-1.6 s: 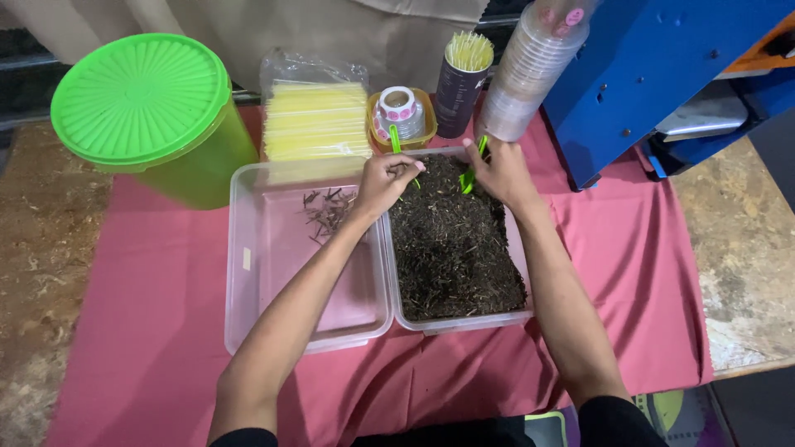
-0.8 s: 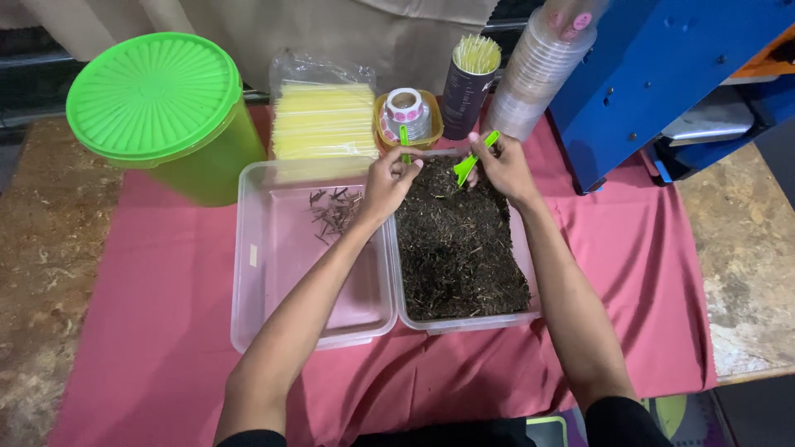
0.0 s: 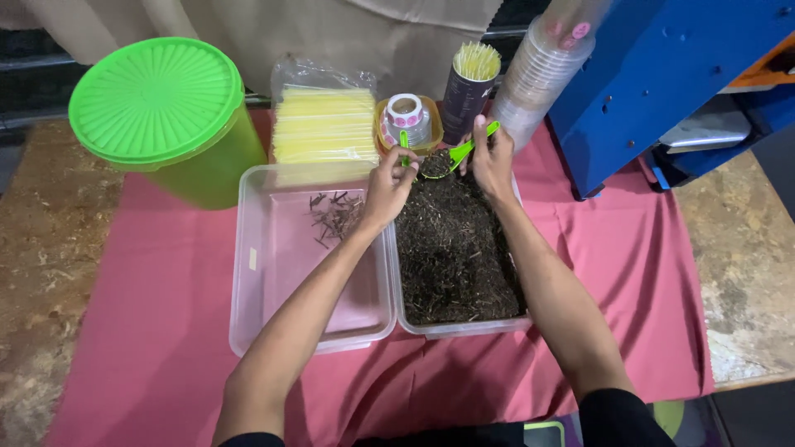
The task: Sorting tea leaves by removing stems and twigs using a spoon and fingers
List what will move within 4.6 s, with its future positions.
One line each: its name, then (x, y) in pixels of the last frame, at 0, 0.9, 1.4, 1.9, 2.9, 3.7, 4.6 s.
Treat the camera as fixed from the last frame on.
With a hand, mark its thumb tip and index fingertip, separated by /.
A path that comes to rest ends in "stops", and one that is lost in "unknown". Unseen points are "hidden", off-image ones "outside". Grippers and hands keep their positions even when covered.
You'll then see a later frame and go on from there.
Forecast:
green plastic spoon: (463, 150) (462, 156) (466, 151) (467, 154) (456, 184) (465, 159) (465, 155)
left hand: (417, 169)/(419, 162) (426, 179)/(431, 169) (421, 175)/(427, 162) (417, 179)/(421, 170) (418, 178)/(424, 172) (417, 179)/(424, 172) (425, 186)/(425, 176)
right hand: (480, 121)/(468, 141) (475, 129)/(465, 149) (480, 126)/(466, 143) (471, 135)/(471, 149) (449, 159)/(460, 171) (472, 135)/(473, 149) (473, 136)/(472, 147)

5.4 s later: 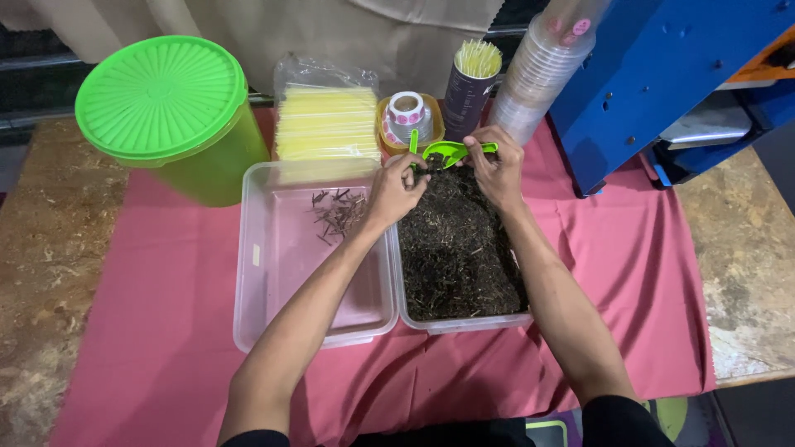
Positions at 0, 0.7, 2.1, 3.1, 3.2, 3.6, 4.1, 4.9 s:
green plastic spoon: (461, 150) (452, 180) (463, 162) (475, 157) (480, 159) (514, 195) (482, 229) (481, 172)
left hand: (426, 180)/(427, 170) (419, 176)/(426, 170) (434, 192)/(443, 177) (431, 186)/(434, 178) (429, 187)/(433, 180) (428, 180)/(434, 171) (426, 179)/(432, 158) (427, 180)/(435, 163)
right hand: (465, 134)/(467, 147) (444, 155)/(458, 166) (463, 134)/(462, 152) (469, 135)/(485, 149) (475, 133)/(494, 151) (515, 155)/(527, 165) (471, 200)/(478, 220) (473, 156)/(480, 161)

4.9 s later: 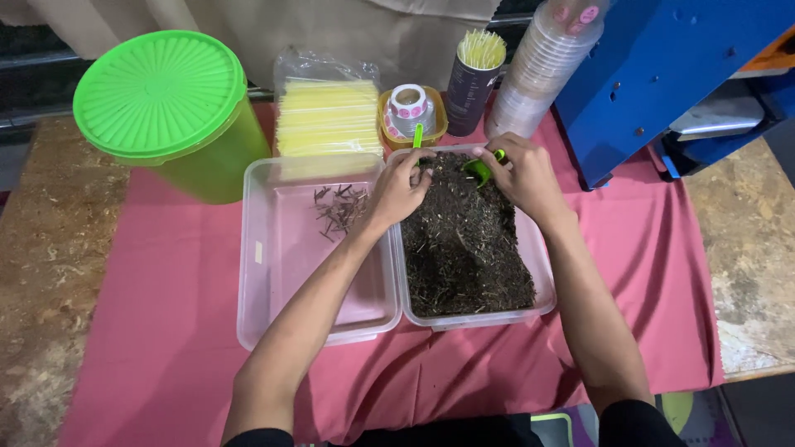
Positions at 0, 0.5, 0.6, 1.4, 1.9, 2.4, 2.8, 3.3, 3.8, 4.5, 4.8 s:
green plastic spoon: (484, 166) (492, 236) (483, 238) (477, 173) (468, 151) (474, 148) (467, 158) (476, 163) (458, 159) (466, 153) (471, 150)
left hand: (429, 175)/(437, 158) (430, 173)/(438, 158) (430, 173)/(438, 160) (423, 168)/(436, 154) (424, 172)/(436, 156) (423, 171)/(432, 163) (416, 172)/(419, 177) (418, 172)/(419, 179) (418, 173)/(419, 181) (411, 170)/(417, 161) (426, 177)/(427, 162)
right hand: (476, 151)/(483, 155) (474, 205)/(487, 217) (470, 202)/(484, 211) (481, 140)/(479, 160) (467, 140)/(472, 143) (466, 130)/(478, 134) (468, 111)/(479, 135) (483, 105)/(495, 131) (459, 127)/(473, 145) (486, 117)/(479, 139) (495, 114)/(486, 137)

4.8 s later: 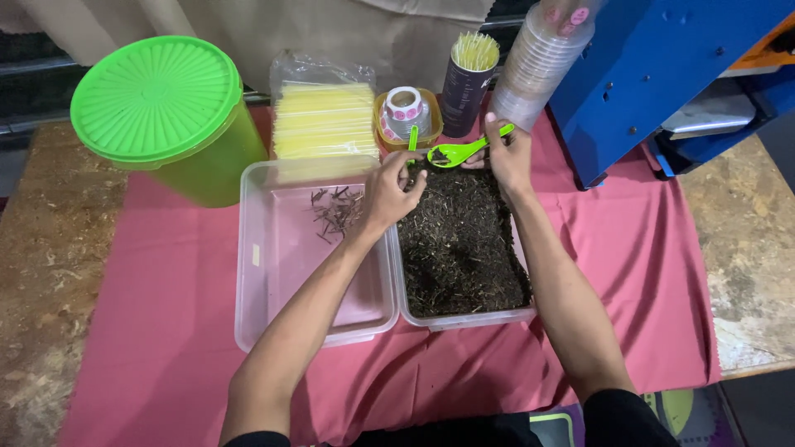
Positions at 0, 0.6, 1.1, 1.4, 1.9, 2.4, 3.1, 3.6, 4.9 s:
green plastic spoon: (467, 150) (466, 150) (459, 158) (459, 158) (458, 154) (458, 155) (459, 150) (466, 145) (447, 149)
right hand: (490, 114)/(481, 137) (484, 116)/(478, 138) (464, 127)/(463, 146) (471, 125)/(470, 145) (465, 128)/(467, 141) (459, 130)/(460, 146) (469, 129)/(471, 142) (480, 123)/(476, 140) (446, 148)/(448, 151)

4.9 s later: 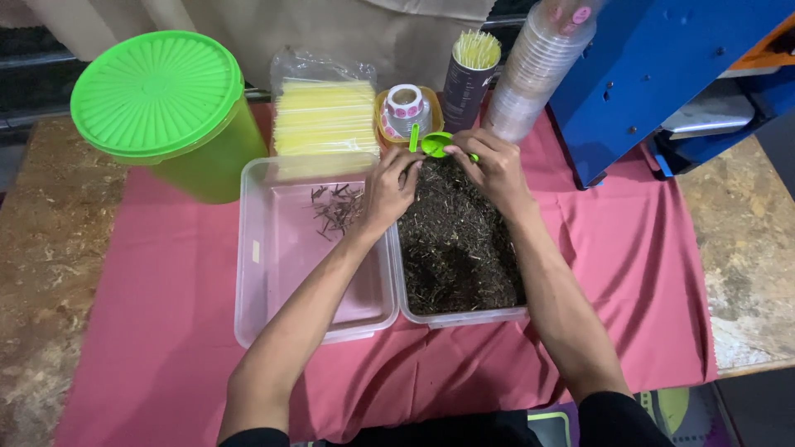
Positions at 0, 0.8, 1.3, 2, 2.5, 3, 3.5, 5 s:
green plastic spoon: (447, 147) (459, 149) (462, 152) (465, 150) (467, 151) (462, 151) (451, 152) (481, 148)
left hand: (419, 165)/(423, 161) (419, 167)/(423, 161) (421, 171)/(426, 155) (426, 169)/(425, 164) (423, 169)/(421, 162) (415, 168)/(417, 162) (356, 191)/(357, 187) (435, 166)/(437, 169)
right hand: (447, 145)/(449, 149) (471, 123)/(472, 143) (478, 121)/(471, 140) (485, 117)/(475, 138) (482, 120)/(475, 139) (479, 118)/(470, 139) (462, 122)/(459, 145) (499, 111)/(491, 135)

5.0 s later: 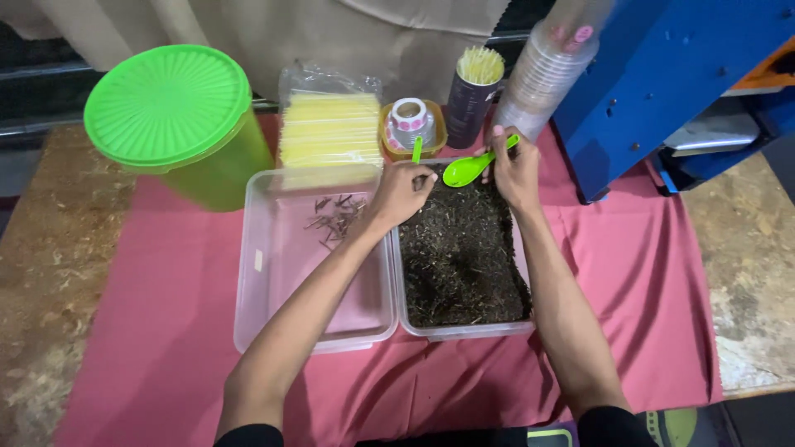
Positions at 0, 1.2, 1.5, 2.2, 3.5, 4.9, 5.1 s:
left hand: (434, 178)/(436, 181) (431, 186)/(434, 186) (430, 184)/(433, 186) (430, 186)/(432, 186) (437, 200)/(440, 188) (429, 178)/(428, 180) (433, 181)/(431, 176)
right hand: (497, 125)/(489, 148) (467, 145)/(468, 160) (484, 138)/(485, 151) (470, 156)/(477, 167) (471, 143)/(468, 156) (474, 144)/(478, 155) (478, 147)/(485, 150)

